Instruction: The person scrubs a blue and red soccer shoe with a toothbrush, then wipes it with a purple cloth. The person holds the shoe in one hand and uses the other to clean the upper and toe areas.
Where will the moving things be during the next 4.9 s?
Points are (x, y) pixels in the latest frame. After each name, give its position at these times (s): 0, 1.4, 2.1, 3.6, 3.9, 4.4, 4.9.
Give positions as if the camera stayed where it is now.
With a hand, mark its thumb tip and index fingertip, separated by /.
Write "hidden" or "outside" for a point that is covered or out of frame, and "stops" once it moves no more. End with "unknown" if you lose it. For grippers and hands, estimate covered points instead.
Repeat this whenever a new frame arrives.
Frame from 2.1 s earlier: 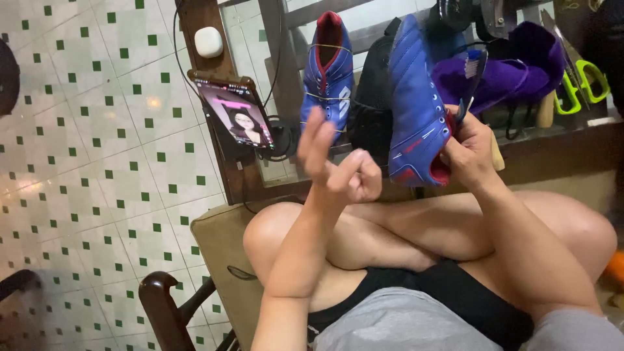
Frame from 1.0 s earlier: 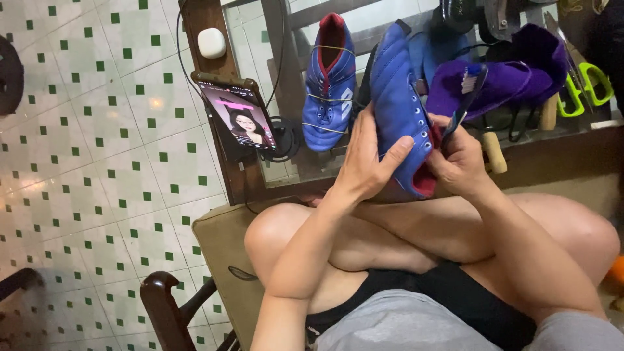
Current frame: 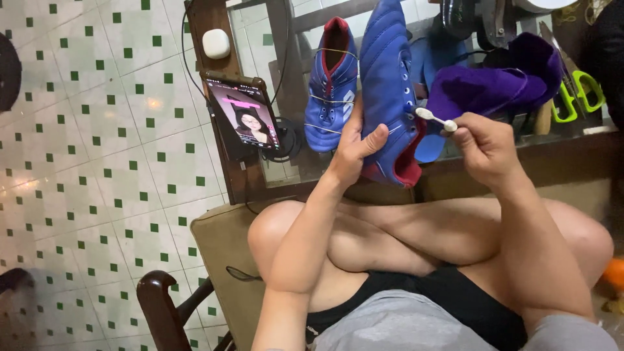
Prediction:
blue and red soccer shoe: (388, 98) (396, 105) (410, 110) (408, 116) (409, 108) (408, 113) (398, 108)
blue and white toothbrush: (449, 126) (460, 111) (481, 96) (461, 111) (448, 127) (453, 115) (460, 89)
left hand: (383, 123)/(378, 83) (353, 104)/(421, 134) (383, 136)/(410, 109) (402, 151)/(406, 99) (405, 144)/(398, 89) (405, 151)/(401, 94) (392, 160)/(401, 112)
right hand: (455, 128)/(444, 134) (469, 115)/(461, 120) (496, 100)/(495, 109) (479, 110)/(477, 118) (468, 127)/(468, 126) (460, 121)/(458, 121) (468, 102)/(458, 111)

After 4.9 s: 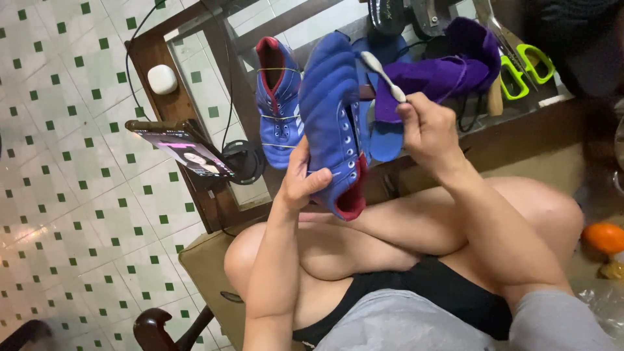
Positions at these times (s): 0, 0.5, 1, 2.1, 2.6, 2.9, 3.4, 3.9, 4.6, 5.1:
blue and red soccer shoe: (333, 125) (341, 124) (333, 120) (319, 122) (321, 124) (324, 125) (324, 125) (326, 121) (334, 123) (354, 120)
blue and white toothbrush: (397, 93) (409, 90) (398, 112) (396, 94) (406, 91) (394, 106) (396, 98) (407, 118) (410, 87) (409, 110)
left hand: (335, 178)/(339, 126) (341, 174)/(344, 125) (331, 168)/(337, 123) (319, 175)/(328, 120) (318, 179)/(329, 119) (322, 177)/(332, 129) (324, 181)/(330, 132) (330, 176)/(326, 124) (330, 175)/(349, 131) (349, 169)/(361, 126)
right hand: (405, 106)/(401, 113) (414, 104)/(407, 107) (402, 126)/(394, 115) (403, 105)/(398, 105) (413, 104)/(404, 100) (398, 121)/(395, 113) (403, 112)/(399, 107) (412, 133)/(403, 124) (417, 105)/(411, 101) (416, 119)/(418, 116)

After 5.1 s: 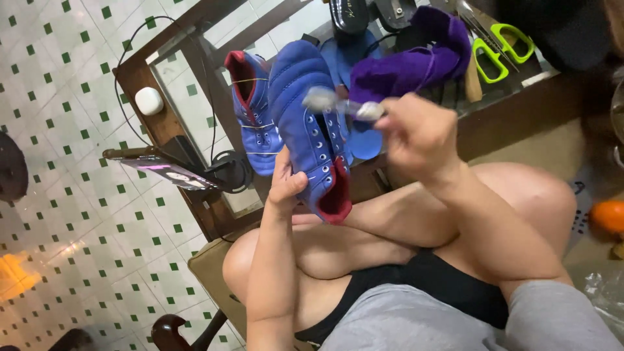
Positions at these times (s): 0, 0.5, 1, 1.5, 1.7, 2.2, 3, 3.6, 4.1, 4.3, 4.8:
blue and red soccer shoe: (308, 129) (316, 128) (323, 126) (315, 121) (316, 124) (300, 145) (277, 170) (276, 191) (283, 158) (293, 136) (296, 129)
blue and white toothbrush: (369, 111) (363, 123) (376, 99) (373, 130) (403, 57) (381, 97) (351, 165) (349, 104) (357, 128) (351, 157) (367, 108)
left hand: (306, 178)/(319, 133) (317, 177)/(324, 136) (332, 177)/(334, 135) (323, 164)/(318, 129) (320, 171)/(320, 130) (266, 158)/(321, 160) (238, 193)/(316, 186) (235, 216)/(319, 197) (231, 183)/(315, 168) (247, 158)/(319, 148) (261, 149)/(312, 139)
right hand: (375, 120)/(379, 116) (379, 130)/(383, 124) (389, 104)/(407, 114) (386, 127)/(405, 133) (416, 64)/(419, 65) (391, 105)/(394, 112) (367, 176)/(367, 176) (365, 120)/(381, 135) (371, 136)/(365, 129) (364, 160)/(358, 159) (378, 116)/(378, 111)

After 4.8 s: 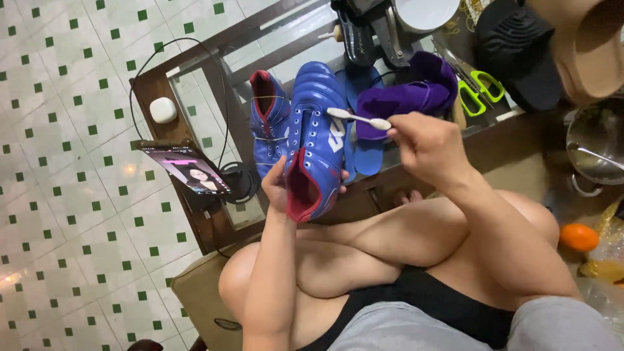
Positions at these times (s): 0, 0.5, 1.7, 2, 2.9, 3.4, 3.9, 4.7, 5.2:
blue and red soccer shoe: (316, 139) (314, 137) (305, 143) (302, 139) (287, 151) (292, 159) (300, 143) (309, 130) (322, 140)
blue and white toothbrush: (380, 124) (362, 173) (344, 189) (372, 137) (358, 180) (379, 195) (374, 182) (373, 162) (374, 156)
left hand: (282, 155)/(329, 150) (283, 157)/(322, 149) (277, 150)/(306, 145) (279, 149)/(303, 143) (258, 144)/(305, 143) (279, 147)/(301, 140) (290, 149)/(284, 123) (288, 144)/(293, 125) (306, 148)/(313, 124)
right hand: (390, 131)/(389, 127) (373, 167)/(371, 170) (356, 177)/(358, 177) (379, 140)/(380, 143) (364, 182)/(370, 173) (386, 198)/(382, 190) (378, 183)/(381, 177) (379, 160)/(382, 159) (380, 154)/(380, 154)

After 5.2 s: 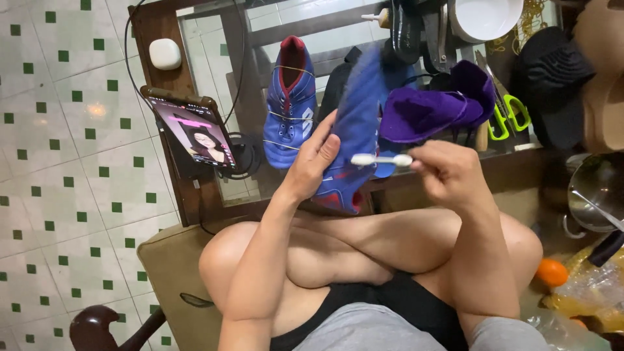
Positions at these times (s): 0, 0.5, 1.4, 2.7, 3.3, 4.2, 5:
blue and red soccer shoe: (353, 132) (354, 144) (357, 140) (355, 138) (361, 139) stops
blue and white toothbrush: (402, 160) (426, 128) (443, 127) (418, 135) (401, 151) (423, 141) (415, 158)
left hand: (336, 137)/(344, 111) (345, 142)/(356, 119) (346, 140)/(357, 115) (339, 142)/(364, 145) (347, 140)/(365, 127) (349, 141)/(371, 131) (345, 138)/(369, 144)
right hand: (410, 160)/(408, 160) (434, 133)/(428, 131) (450, 132)/(441, 137) (430, 140)/(426, 144) (423, 155)/(416, 156) (442, 148)/(437, 149) (432, 163)/(427, 167)

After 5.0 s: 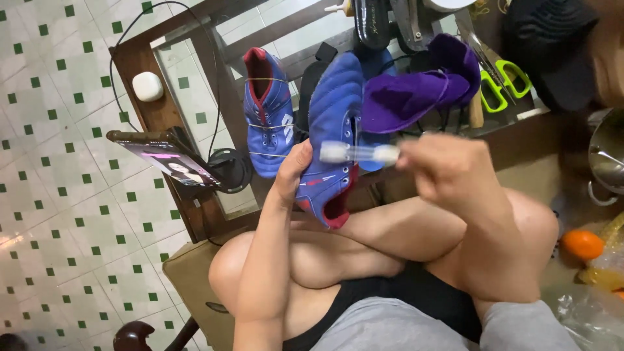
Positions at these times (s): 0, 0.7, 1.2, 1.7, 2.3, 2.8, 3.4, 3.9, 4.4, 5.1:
blue and red soccer shoe: (332, 141) (319, 146) (326, 149) (329, 151) (336, 153) (340, 152) (305, 146) (282, 131) (289, 122) (295, 123)
blue and white toothbrush: (386, 154) (377, 157) (382, 153) (402, 117) (408, 122) (382, 175) (413, 86) (367, 113) (351, 66) hidden
left hand: (310, 145)/(339, 147) (292, 141)/(327, 133) (299, 145)/(332, 140) (302, 144)/(338, 146) (318, 146)/(324, 168) (316, 156)/(332, 171) (280, 144)/(319, 144) (250, 166)/(313, 136) (262, 156)/(320, 131) (269, 146)/(322, 121)
right hand: (405, 157)/(400, 162) (388, 155)/(386, 155) (395, 155)/(389, 157) (410, 128)/(404, 123) (419, 132)/(413, 129) (412, 171)/(396, 176) (420, 96)/(420, 97) (361, 141)/(373, 89) (356, 90)/(350, 84) (322, 40)/(316, 47)

